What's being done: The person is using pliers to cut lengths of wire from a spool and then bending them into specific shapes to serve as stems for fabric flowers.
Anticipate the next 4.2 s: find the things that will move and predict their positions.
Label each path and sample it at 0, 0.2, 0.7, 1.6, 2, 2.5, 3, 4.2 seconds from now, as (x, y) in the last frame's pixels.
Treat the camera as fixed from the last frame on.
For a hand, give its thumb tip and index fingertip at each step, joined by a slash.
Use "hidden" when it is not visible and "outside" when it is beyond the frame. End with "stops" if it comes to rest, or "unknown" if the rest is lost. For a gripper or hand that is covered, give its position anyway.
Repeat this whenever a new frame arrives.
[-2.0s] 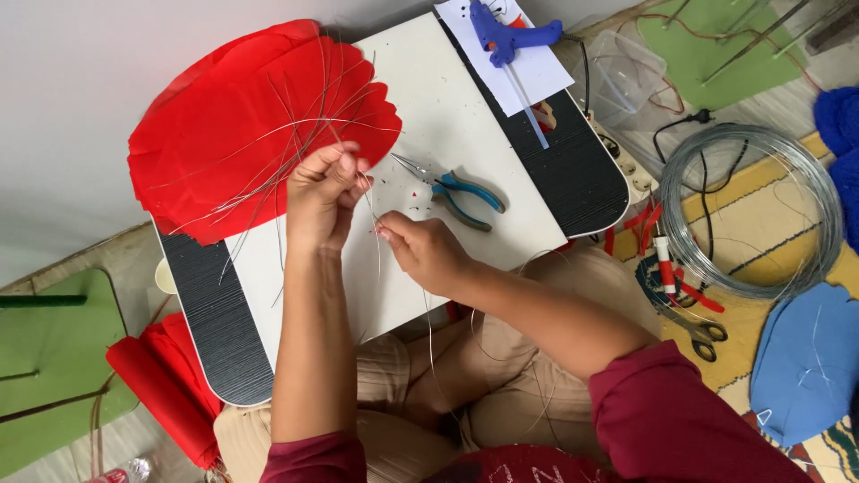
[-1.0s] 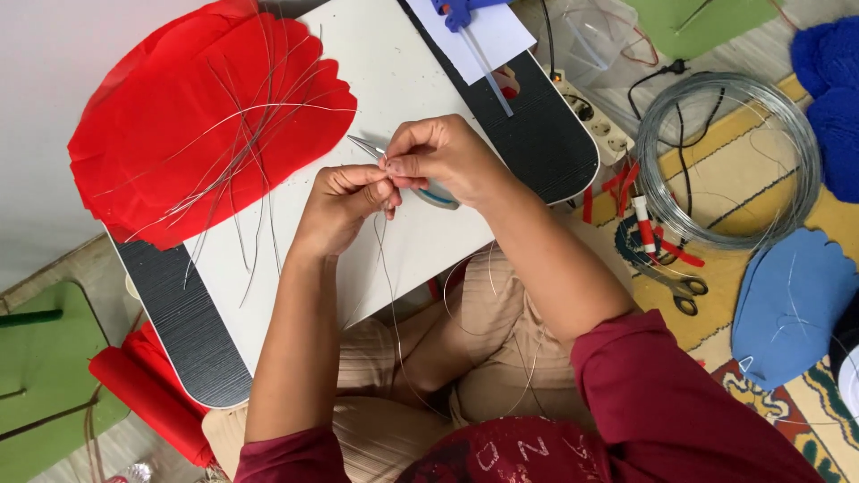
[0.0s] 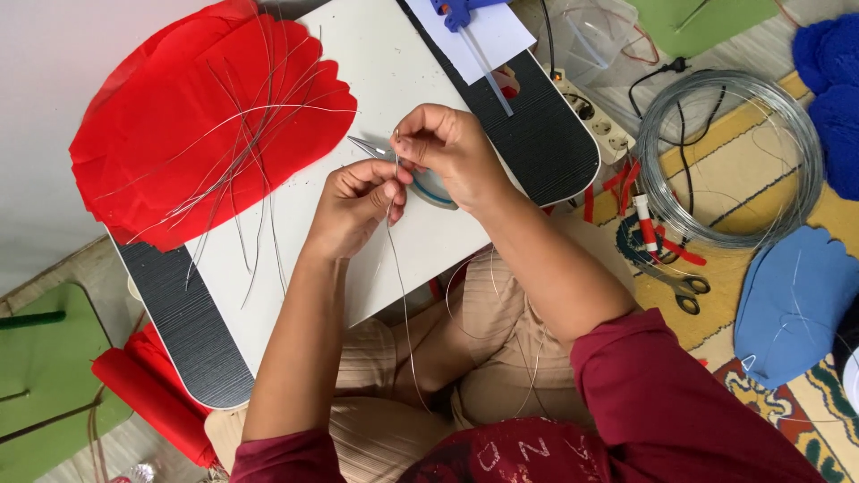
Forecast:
long thin silver wire: (454, 275) (455, 279) (455, 276) (478, 254) (488, 230) (498, 223) (498, 217) (521, 182)
short silver wire piece: (401, 282) (408, 281) (412, 269) (432, 238) (453, 221) (479, 210) (480, 210) (351, 152)
left hand: (398, 186)/(408, 173) (411, 201)/(419, 181) (415, 188)/(421, 177) (439, 215)/(444, 215) (449, 236)/(457, 234) (457, 264)/(466, 249) (459, 272)/(463, 264) (367, 198)/(364, 192)
right hand: (394, 147)/(396, 143) (403, 132)/(405, 131) (408, 129)/(409, 128) (481, 61)/(484, 57) (550, 26)/(550, 23) (575, 30)/(576, 27) (596, 29)/(596, 24) (418, 186)/(416, 163)

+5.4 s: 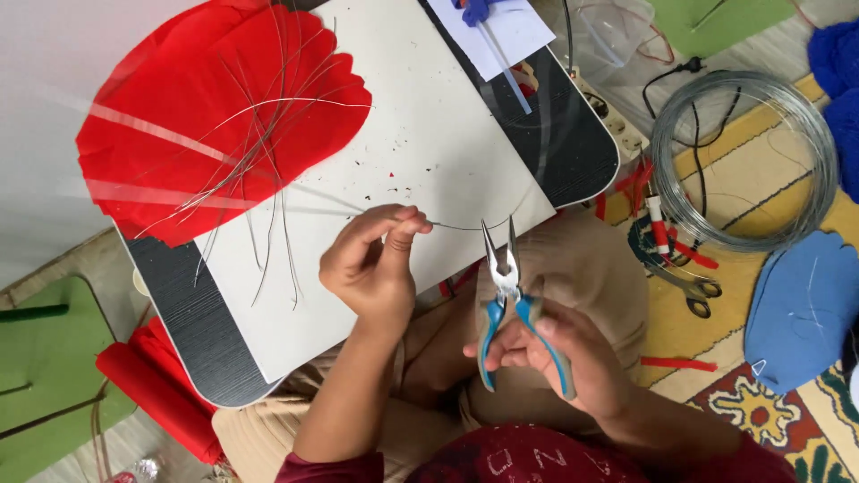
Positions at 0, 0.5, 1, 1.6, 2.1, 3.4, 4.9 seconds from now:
blue-handled needle-nose pliers: (509, 290) (460, 277) (437, 240) (433, 251) (428, 253) (419, 215) (438, 177)
long thin silver wire: (537, 174) (524, 178) (498, 142) (554, 155) (579, 152) (586, 164) hidden
short silver wire piece: (268, 178) (262, 270) (238, 258) (246, 318) (260, 338) (248, 239) (380, 192)
left hand: (417, 217)/(407, 218) (420, 243)/(417, 246) (408, 212)/(407, 224) (401, 222)/(406, 234) (393, 236)/(402, 245) (368, 201)/(365, 218) (372, 188)/(373, 185)
right hand: (542, 319)/(506, 324) (484, 298)/(466, 312) (458, 257)/(442, 267) (452, 263)/(442, 281) (455, 266)/(445, 286) (398, 242)/(399, 235) (407, 193)/(403, 194)

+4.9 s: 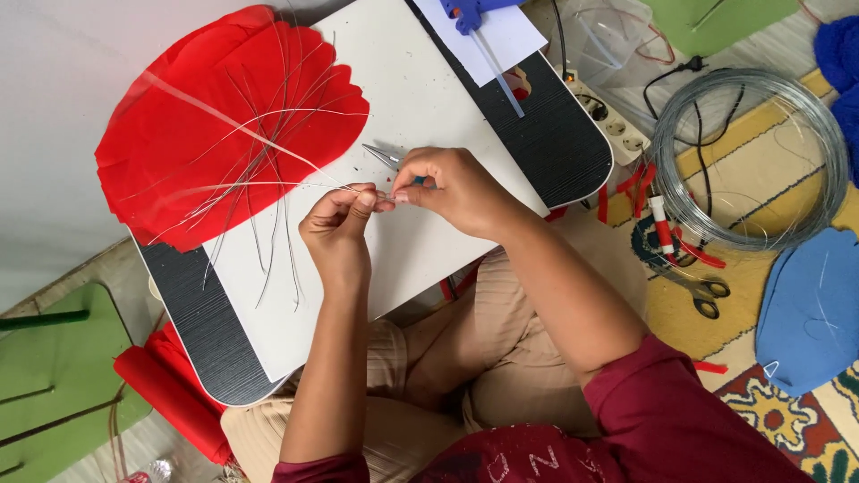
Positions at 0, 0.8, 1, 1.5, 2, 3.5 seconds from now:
short silver wire piece: (376, 196) (331, 296) (317, 288) (287, 271) (308, 263) (344, 254)
short silver wire piece: (242, 129) (214, 140) stops
left hand: (369, 193)/(369, 190) (321, 199)/(356, 208) (379, 243)/(399, 241) (220, 148)/(239, 143) (216, 157)/(236, 152) (316, 175)/(322, 190)
right hand: (401, 197)/(397, 197) (423, 203)/(424, 207) (417, 212)/(416, 205) (660, 241)/(699, 226) (796, 239)/(850, 239) outside

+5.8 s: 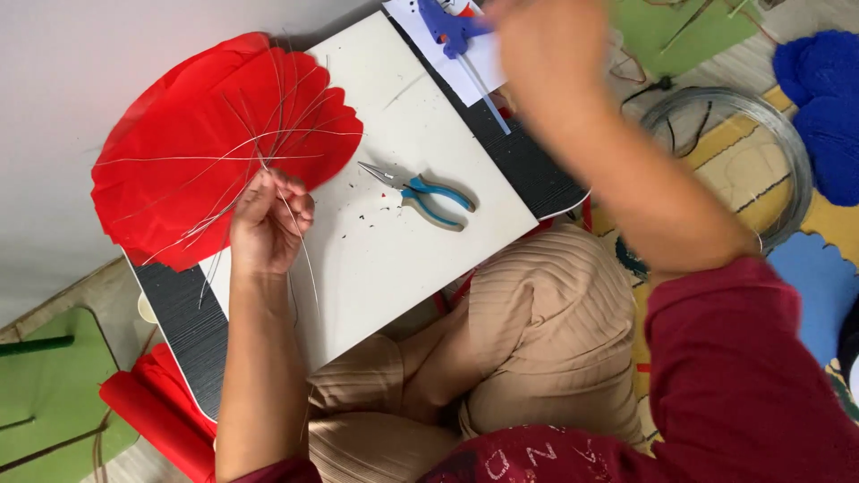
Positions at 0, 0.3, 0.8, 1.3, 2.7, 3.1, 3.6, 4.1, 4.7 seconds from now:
long thin silver wire: hidden (551, 224) (516, 221) (507, 223) (504, 175) (505, 175) (507, 176) (509, 183) (512, 194)
short silver wire piece: (307, 255) (298, 276) (303, 209) (307, 220) (302, 206) (301, 203) (303, 200) (312, 204) (351, 223)
left hand: (263, 177)/(280, 185) (278, 186)/(285, 176) (262, 184)/(256, 170) (252, 184)/(248, 168) (245, 183)/(251, 168) (257, 185)/(260, 167) (265, 184)/(250, 156) (273, 186)/(263, 161) (311, 199)/(315, 195)

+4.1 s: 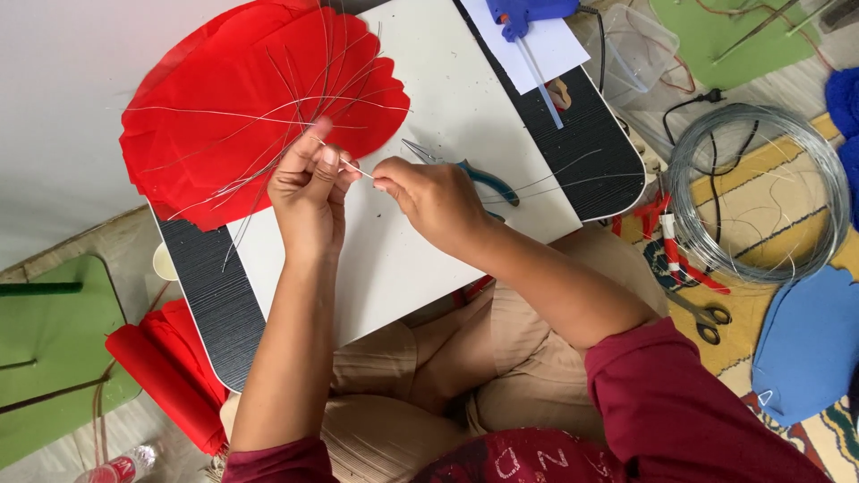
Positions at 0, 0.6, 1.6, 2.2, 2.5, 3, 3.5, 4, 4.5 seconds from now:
long thin silver wire: (577, 180) (580, 191) (580, 178) (576, 178) (583, 177) (593, 186) (631, 209) (632, 198) (632, 190)
short silver wire piece: (366, 174) (404, 200) (394, 188) (370, 184) (375, 177) (389, 213) (376, 244) (387, 296) (383, 290)
left hand: (328, 150)/(320, 122) (364, 170)/(368, 165) (326, 152)/(330, 147) (233, 143)/(238, 135) (227, 140)/(230, 128) (333, 205)/(363, 178) (414, 220)/(405, 262) (443, 235)/(446, 245) (437, 218)/(445, 222)
right hand: (380, 180)/(368, 172) (366, 153)/(361, 153) (393, 179)/(382, 181) (414, 194)/(406, 205) (432, 178)/(424, 193) (428, 204)/(423, 220) (460, 200)/(455, 214) (467, 219)/(465, 232) (475, 199)/(475, 212)

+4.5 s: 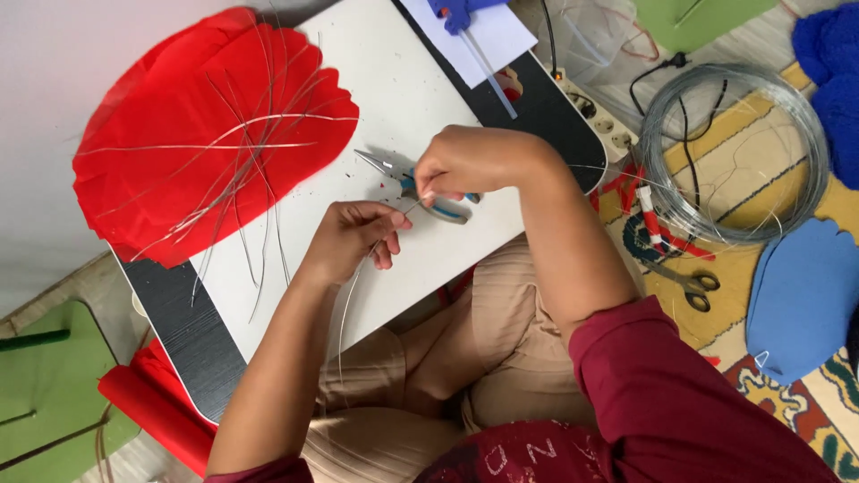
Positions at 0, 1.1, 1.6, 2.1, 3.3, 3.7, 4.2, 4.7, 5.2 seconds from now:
blue-handled needle-nose pliers: (409, 182) (409, 182) (453, 207) (457, 191) (433, 144) (459, 215) (464, 218) (441, 206) (433, 217)
long thin silver wire: (584, 166) (582, 159) (503, 142) (503, 144) (524, 129) (514, 138) (514, 135) (522, 147) (518, 144)
short silver wire piece: (349, 298) (347, 315) (347, 319) (355, 328) (309, 320) (304, 325) (307, 324) (315, 337) (317, 339)
left hand: (396, 218)/(406, 222) (393, 204)/(404, 209) (361, 196)/(370, 190) (355, 199)/(366, 189) (384, 212)/(401, 204) (377, 204)/(392, 194) (374, 204)/(390, 194) (389, 212)/(405, 204) (394, 213)/(410, 205)
right hand: (429, 195)/(431, 209) (460, 167)/(464, 168) (475, 222)/(492, 221) (483, 222)/(502, 240) (432, 170)/(449, 187) (487, 248)/(489, 258) (483, 248)/(484, 263) (459, 236)/(477, 251) (456, 236)/(458, 242)

